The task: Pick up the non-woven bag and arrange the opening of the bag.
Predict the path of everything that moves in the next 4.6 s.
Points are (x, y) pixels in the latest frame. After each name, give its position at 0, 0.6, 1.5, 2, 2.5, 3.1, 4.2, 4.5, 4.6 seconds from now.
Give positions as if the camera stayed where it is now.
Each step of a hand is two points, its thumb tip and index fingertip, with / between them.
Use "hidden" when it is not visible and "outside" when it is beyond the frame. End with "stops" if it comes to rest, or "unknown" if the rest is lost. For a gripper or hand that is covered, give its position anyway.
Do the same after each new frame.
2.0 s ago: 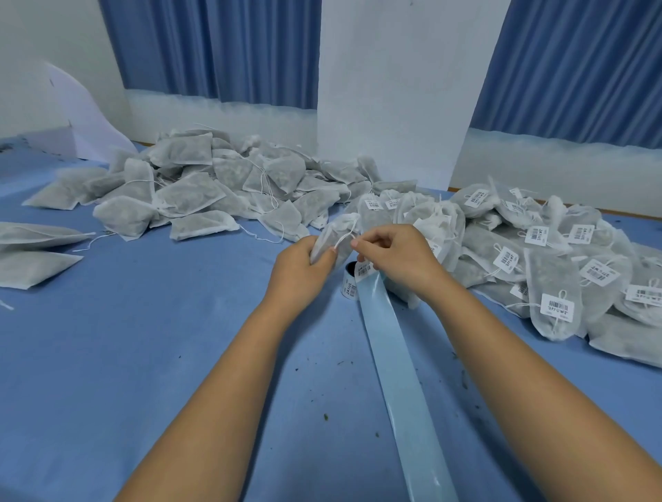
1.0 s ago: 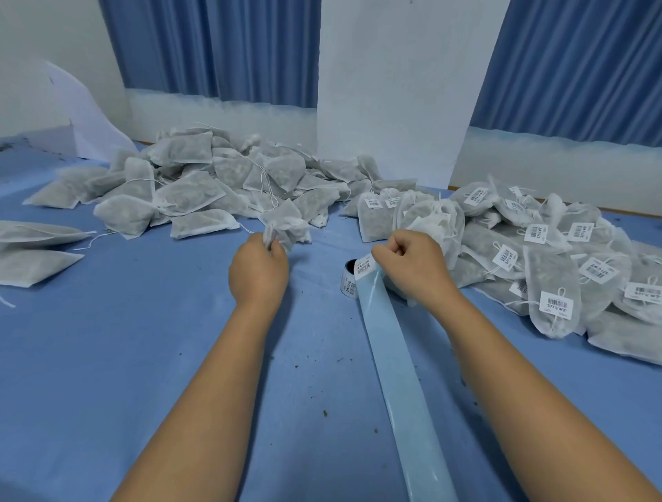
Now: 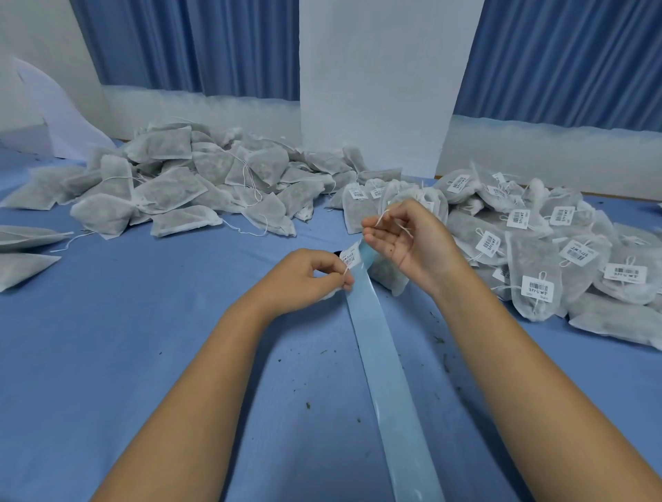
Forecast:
white non-woven drawstring bag: (310, 292) (301, 289) (305, 293) (301, 297) (299, 303) (294, 298) (288, 309) stops
left hand: (339, 276)/(352, 284) (326, 237)/(336, 223) (337, 248)/(349, 257) (343, 253)/(335, 266) (345, 266)/(339, 281) (336, 259)/(330, 270) (346, 277)/(342, 286) (346, 272)/(336, 287) (346, 271)/(335, 284)
right hand: (384, 215)/(383, 223) (360, 240)/(358, 247) (347, 257)/(343, 259) (349, 255)/(355, 252) (337, 269)/(324, 252) (347, 272)/(343, 266) (343, 271)/(333, 269) (345, 268)/(343, 277) (347, 269)/(344, 277)

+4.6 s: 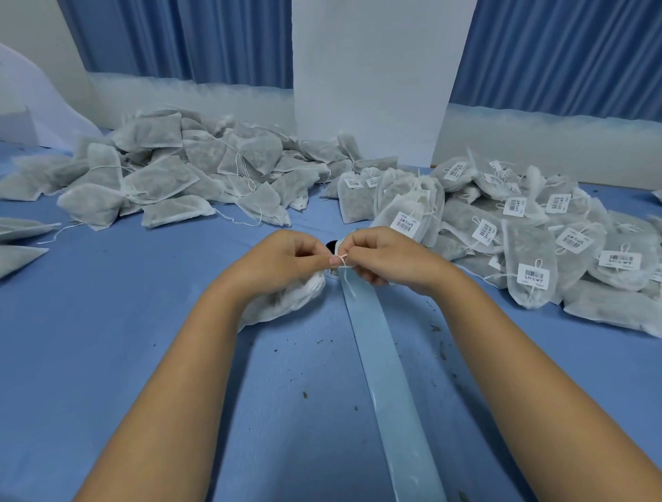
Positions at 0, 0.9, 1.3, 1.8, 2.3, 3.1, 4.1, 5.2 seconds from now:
left hand: (342, 260)/(331, 273) (328, 238)/(335, 246) (330, 238)/(336, 249) (348, 252)/(342, 260) (337, 245)/(334, 262) (329, 237)/(319, 255) (324, 240)/(332, 240) (336, 243)/(339, 254)
right hand: (343, 258)/(340, 266) (345, 243)/(339, 242) (328, 243)/(334, 244) (339, 235)/(338, 236) (359, 218)/(355, 227) (358, 223)/(353, 233) (358, 223)/(356, 228) (360, 220)/(351, 234)

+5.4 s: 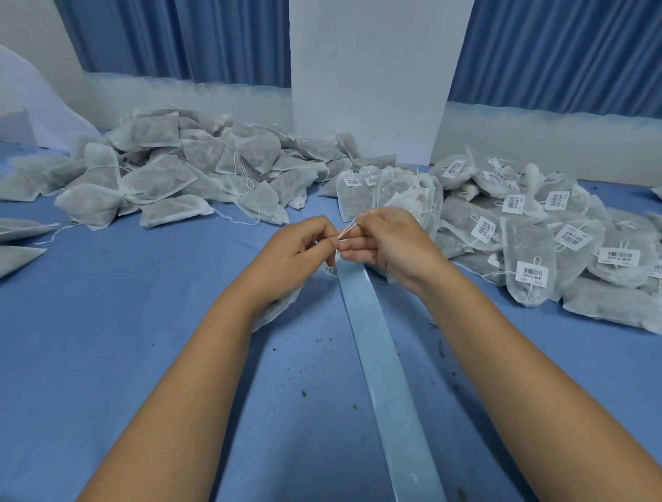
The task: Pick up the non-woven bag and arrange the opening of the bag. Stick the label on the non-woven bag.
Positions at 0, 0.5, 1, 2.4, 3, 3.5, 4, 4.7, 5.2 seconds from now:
white non-woven drawstring bag: (277, 307) (272, 311) (282, 296) (300, 252) (307, 261) (308, 264) (313, 274) (322, 295) (326, 303)
white barcode label: (342, 246) (342, 246) (342, 246) (342, 246) (351, 256) (357, 268) (365, 261) (372, 259) (377, 258)
label roll with light blue backing strip: (372, 336) (372, 336) (372, 336) (372, 336) (366, 339) (366, 343) (375, 346) (376, 349) (371, 352)
left hand: (332, 241)/(334, 253) (340, 283)/(331, 228) (313, 267)/(290, 274) (301, 243)/(301, 241) (310, 255)/(323, 254) (314, 253)/(338, 248) (318, 266)/(349, 255) (322, 289)/(333, 287) (335, 300)/(345, 292)
right hand: (358, 219)/(347, 233) (368, 209)/(360, 222) (363, 210)/(360, 216) (320, 252)/(321, 243) (352, 259)/(367, 249) (357, 281)/(356, 254) (361, 267)/(360, 252) (364, 272)/(358, 262) (364, 271)/(363, 281)

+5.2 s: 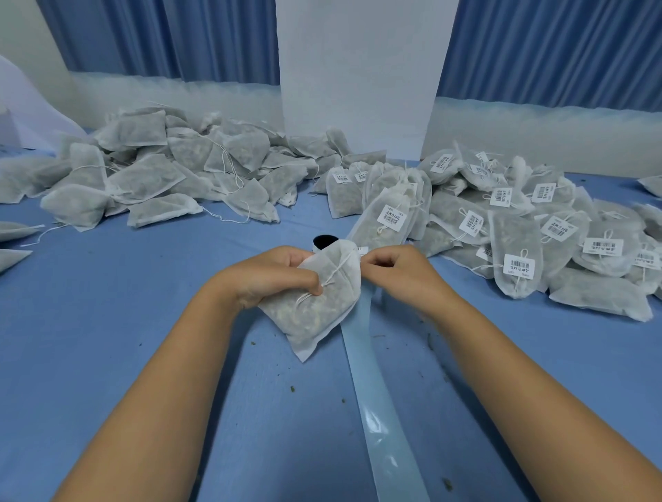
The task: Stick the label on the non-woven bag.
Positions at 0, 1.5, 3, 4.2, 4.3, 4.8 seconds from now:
white non-woven drawstring bag: (313, 298) (317, 299) (334, 312) (331, 313) (331, 313) (315, 285)
white barcode label: (363, 253) hidden hidden (385, 244) (389, 243) (401, 232)
label roll with light blue backing strip: (359, 346) (381, 342) (387, 340) (384, 339) (383, 339) (369, 334)
left hand: (322, 295)/(332, 287) (322, 298)/(333, 292) (335, 312)/(358, 294) (331, 313)/(358, 297) (331, 312)/(361, 296) (317, 279)/(327, 272)
right hand: (352, 266)/(351, 276) (362, 257)/(354, 263) (373, 257)/(371, 262) (398, 235)/(394, 242) (404, 234)/(397, 238) (419, 220)/(410, 225)

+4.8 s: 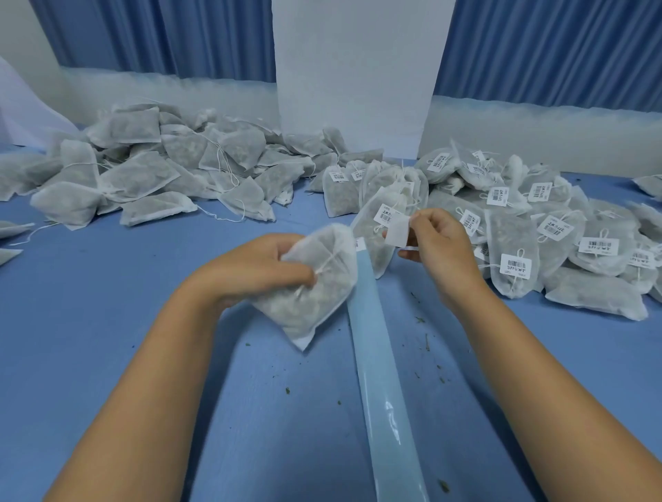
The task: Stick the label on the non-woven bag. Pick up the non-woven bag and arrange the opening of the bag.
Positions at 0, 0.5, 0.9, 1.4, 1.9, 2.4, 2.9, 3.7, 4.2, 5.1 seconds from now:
white non-woven drawstring bag: (310, 285) (342, 261) (334, 258) (337, 253) (350, 239) (408, 238) (410, 225) (416, 223) stops
white non-woven drawstring bag: (247, 200) (247, 200) (247, 200) (247, 200) (247, 200) (247, 200) (247, 200) (280, 207) (305, 242) (287, 272)
white barcode label: (397, 231) (391, 209) (345, 238) (337, 235) (354, 223) (412, 236) hidden hidden (419, 232) (419, 232)
left hand: (313, 279)/(322, 271) (344, 254)/(344, 244) (347, 252)/(345, 239) (330, 239)/(338, 236) (330, 227)/(338, 224) (287, 238)/(289, 234) (269, 234)/(268, 232) (292, 215)/(287, 197) (307, 227)/(313, 216) (319, 241)/(323, 257)
right hand: (415, 219)/(407, 224) (399, 216)/(396, 220) (355, 241)/(356, 248) (367, 237)/(342, 243) (374, 232)/(366, 217) (391, 252)/(417, 237) (378, 247)/(372, 240) (360, 226)/(352, 221) (327, 226)/(320, 226) (350, 211)/(348, 214)

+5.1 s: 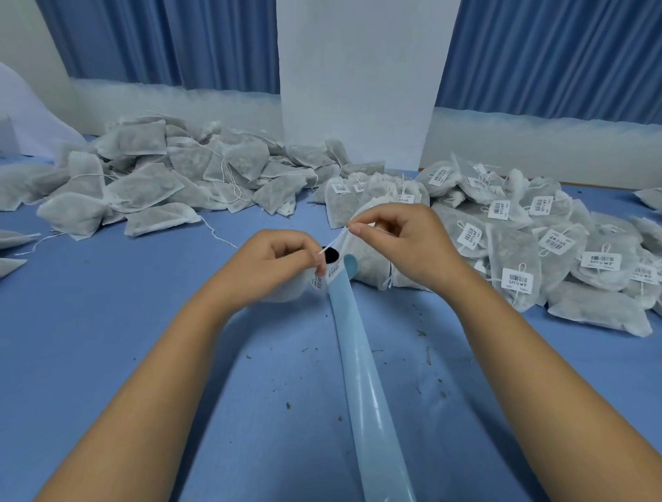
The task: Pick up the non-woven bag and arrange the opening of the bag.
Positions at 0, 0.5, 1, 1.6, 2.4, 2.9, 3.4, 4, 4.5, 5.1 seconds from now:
white non-woven drawstring bag: (289, 287) (283, 300) (286, 318) (289, 314) (285, 319) (285, 320) (282, 316) stops
left hand: (321, 255)/(324, 272) (324, 247)/(336, 256) (327, 251)/(338, 268) (323, 246)/(328, 261) (323, 250)/(329, 266) (333, 257)/(330, 274) (323, 251)/(327, 261) (322, 248)/(329, 259) (317, 246)/(327, 256) (339, 264)/(333, 265)
right hand: (352, 225)/(350, 228) (332, 239)/(328, 246) (337, 246)/(332, 229) (325, 253)/(321, 254) (330, 260)/(337, 242) (335, 259)/(329, 266) (338, 253)/(331, 257) (342, 251)/(332, 248) (340, 253)/(328, 251) (329, 246)/(328, 246)

